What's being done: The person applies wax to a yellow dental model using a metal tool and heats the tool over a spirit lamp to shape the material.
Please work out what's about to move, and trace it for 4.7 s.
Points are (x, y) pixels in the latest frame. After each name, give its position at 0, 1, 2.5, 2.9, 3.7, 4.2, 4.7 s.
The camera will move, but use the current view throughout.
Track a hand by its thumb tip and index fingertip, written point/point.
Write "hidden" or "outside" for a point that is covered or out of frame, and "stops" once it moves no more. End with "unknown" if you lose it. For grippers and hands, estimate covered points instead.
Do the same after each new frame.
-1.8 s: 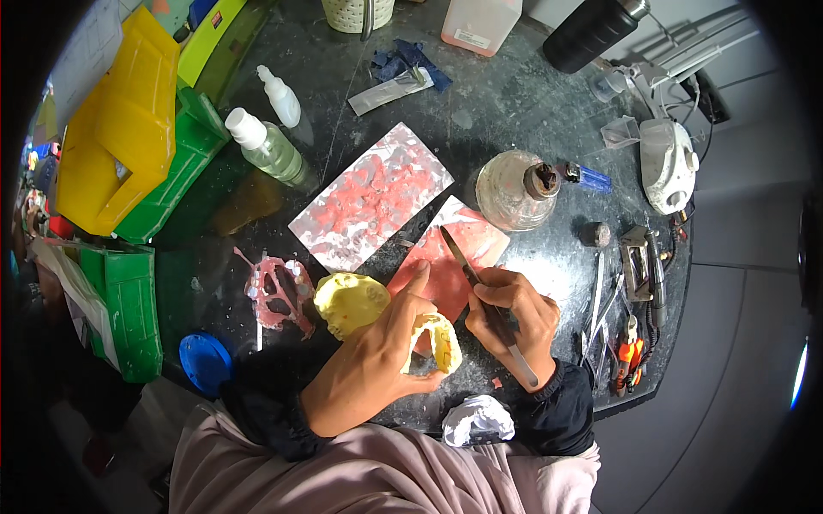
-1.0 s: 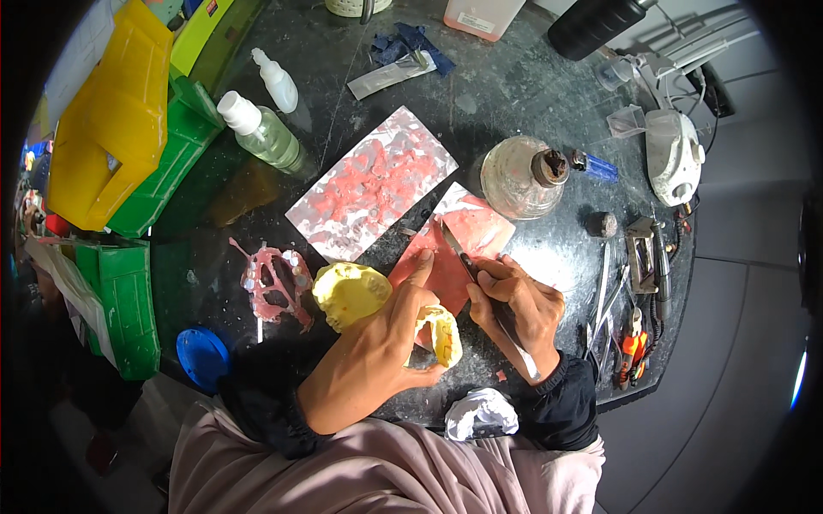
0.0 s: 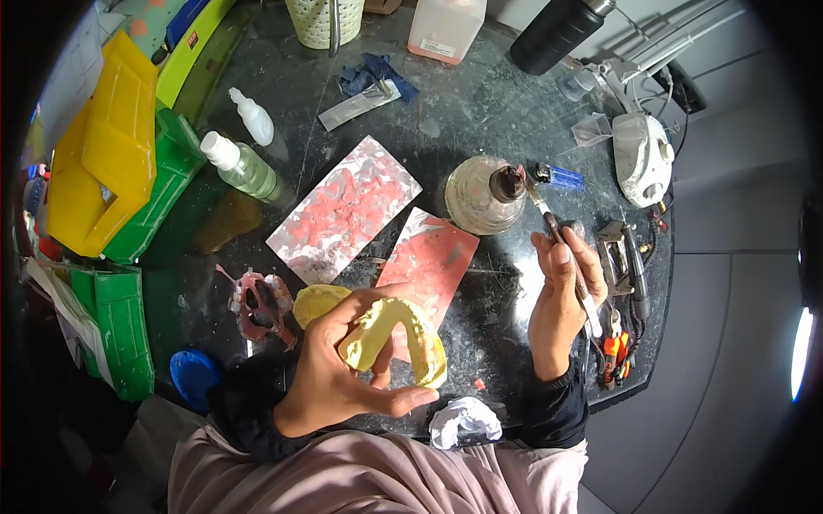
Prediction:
yellow horseshoe-shaped dental model: (395, 337) (389, 342) (417, 343) (421, 342) (420, 344) (410, 344) (396, 346)
wooden-handled wax knife: (563, 248) (568, 243) (523, 359) (533, 368) stops
left hand: (428, 401)/(406, 295) (419, 388)/(371, 274) (413, 382)/(404, 300) (419, 382)/(404, 297) (434, 408)/(402, 294) (432, 403)/(396, 297) (428, 398)/(385, 297)
right hand: (558, 251)/(562, 232) (568, 248)/(569, 229) (499, 368)/(512, 352) (507, 379)/(514, 356) (512, 372)/(517, 355) (519, 370)/(526, 354) (529, 370)/(537, 348)

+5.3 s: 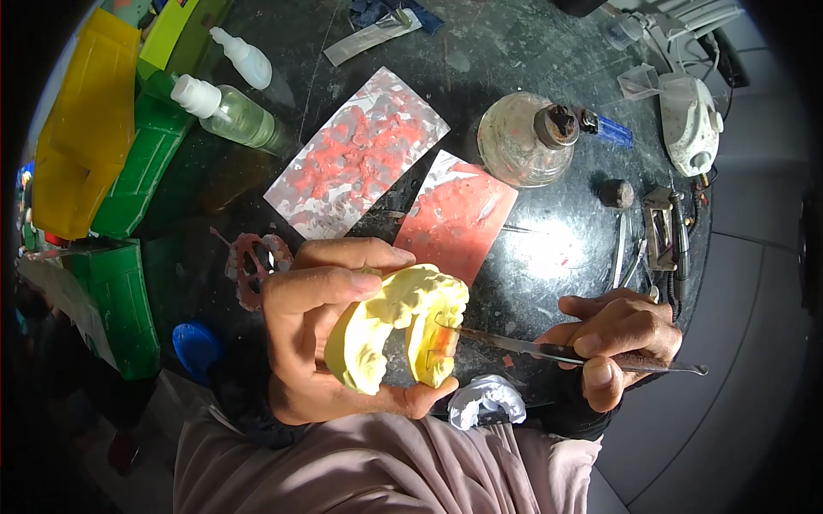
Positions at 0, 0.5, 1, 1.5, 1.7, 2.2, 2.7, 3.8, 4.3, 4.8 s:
yellow horseshoe-shaped dental model: (399, 321) (410, 328) (416, 327) (392, 309) (402, 322) (408, 335) (402, 330) (382, 306) (379, 325) (378, 350)
wooden-handled wax knife: (581, 356) (575, 354) (573, 352) (653, 233) (661, 230) (654, 232) (649, 233) (642, 228) stops
left hand: (453, 392)/(377, 277) (455, 390)/(387, 273) (448, 377)/(409, 273) (445, 377)/(351, 285) (444, 393)/(363, 278) (440, 410)/(374, 298) (445, 396)/(360, 296) (434, 359)/(376, 242) (439, 361)/(374, 271) (446, 377)/(387, 302)
right hand: (580, 368)/(589, 338) (561, 368)/(574, 337) (569, 363)/(579, 336) (658, 267)/(667, 235) (659, 255)/(670, 224) (649, 250)/(657, 219) (647, 248)/(652, 214) (643, 245)/(646, 208) (642, 252)/(644, 217) (642, 255)/(642, 218)

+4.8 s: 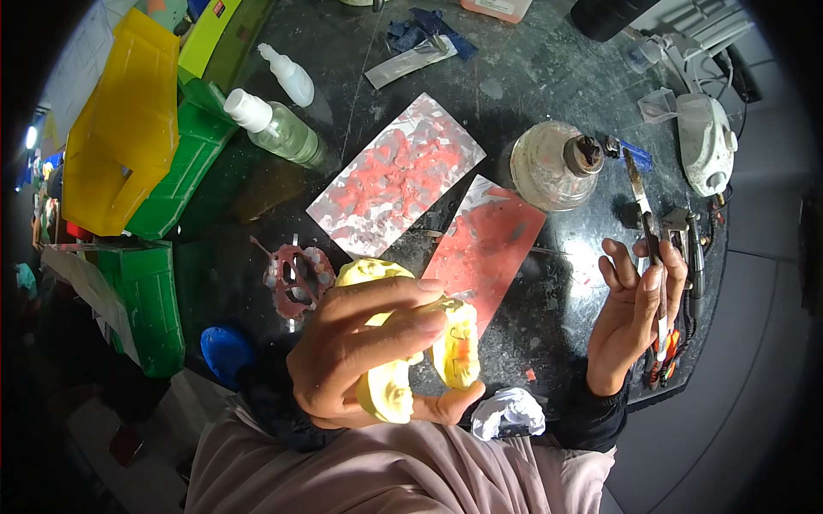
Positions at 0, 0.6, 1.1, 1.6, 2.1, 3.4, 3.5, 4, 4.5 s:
yellow horseshoe-shaped dental model: (422, 356) (437, 345) (419, 359) (420, 356) (425, 358) (417, 396) (430, 385) (439, 361) (430, 363)
left hand: (479, 384)/(438, 312) (465, 385)/(422, 309) (478, 394)/(395, 340) (476, 392)/(388, 346) (475, 395)/(399, 334) (472, 410)/(364, 416) (470, 407)/(378, 406) (470, 388)/(426, 362) (471, 390)/(427, 336)

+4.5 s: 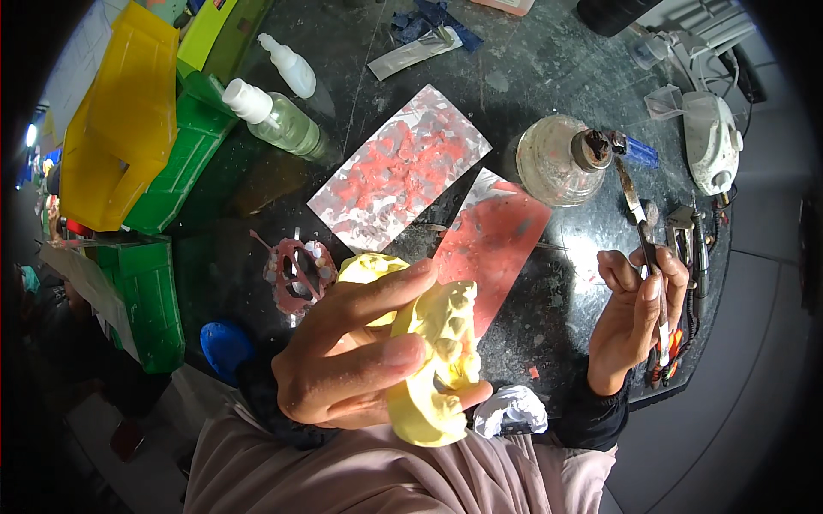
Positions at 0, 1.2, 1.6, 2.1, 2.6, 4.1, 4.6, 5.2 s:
yellow horseshoe-shaped dental model: (433, 362) (413, 293) (410, 289) (419, 307) (435, 313) (442, 422) (452, 421) (446, 409)
wooden-handled wax knife: (649, 248) (601, 284) (583, 293) (533, 273) stops
flat steel carving tool: hidden (663, 268) (663, 268) (663, 268) (663, 268) (684, 444) hidden hidden
left hand: (475, 388)/(431, 335) (453, 407)/(374, 217) (456, 378)/(376, 239) (464, 372)/(377, 280) (462, 379)/(404, 264) (398, 481)/(502, 383) (439, 464)/(510, 376) (431, 455)/(500, 359)
right hand: (657, 282)/(661, 247) (593, 285)/(596, 273) (567, 288)/(568, 270) (557, 294)/(538, 280) (574, 315)/(569, 298) (639, 428)/(682, 393) (474, 473)/(503, 483) (461, 450)/(479, 460)

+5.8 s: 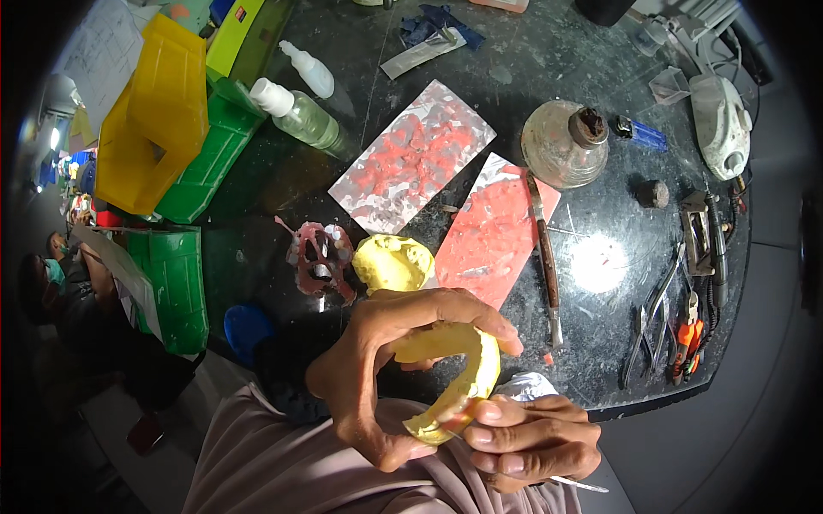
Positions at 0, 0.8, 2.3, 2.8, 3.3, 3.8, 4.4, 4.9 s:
yellow horseshoe-shaped dental model: (453, 378) (449, 367) (434, 330) (437, 327) (440, 323) (438, 326) (439, 339) (433, 354)
flat steel carving tool: (540, 470) (548, 454) (539, 441) (547, 415) (544, 420) (540, 425) (533, 431) (520, 448)
left hand: (431, 429)/(502, 323) (431, 414)/(497, 313) (478, 378)/(421, 310) (483, 369)/(421, 299) (487, 363)/(423, 299) (487, 356)/(428, 301) (493, 375)/(411, 321) (488, 368)/(398, 354)
right hand: (471, 459)/(498, 453) (472, 430)/(515, 433) (482, 399)/(516, 407) (482, 396)/(522, 392) (482, 391)/(521, 390) (480, 394)/(520, 395) (479, 412)/(530, 403) (476, 398)/(503, 410)

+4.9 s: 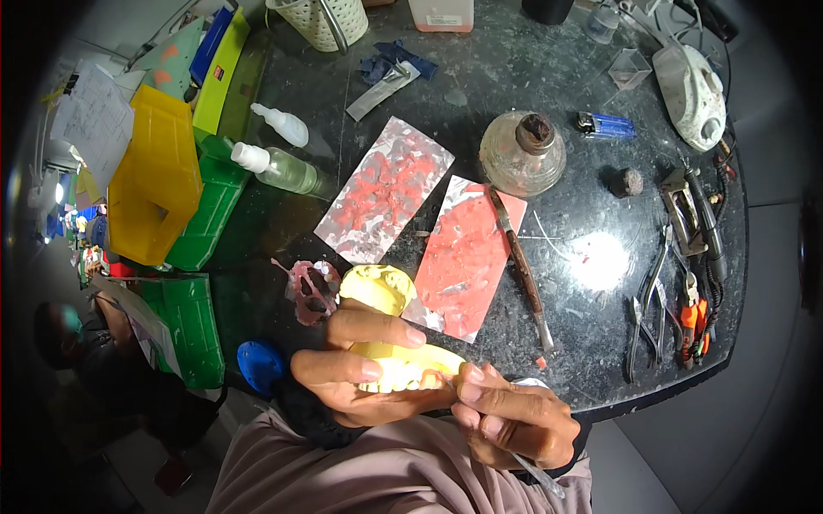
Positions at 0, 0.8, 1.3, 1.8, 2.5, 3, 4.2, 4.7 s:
yellow horseshoe-shaped dental model: (405, 368) (434, 326) (431, 344) (429, 339) (441, 336) (445, 340) (453, 343) (473, 368)
flat steel carving tool: (514, 454) (555, 367) (553, 367) (560, 372) (614, 391) (577, 380) (604, 303) (618, 298)
left hand: (467, 378)/(366, 368) (430, 414)/(404, 253) (443, 440)/(411, 267) (428, 435)/(414, 275) (436, 409)/(428, 301) (425, 404)/(438, 305) (464, 397)/(449, 289) (474, 447)/(478, 330)
right hand: (457, 407)/(484, 417) (550, 362)/(556, 353) (544, 365)/(554, 350) (560, 370)/(565, 357) (610, 395)/(617, 373) (562, 395)/(569, 364) (595, 341)/(608, 343) (551, 390)/(580, 355)

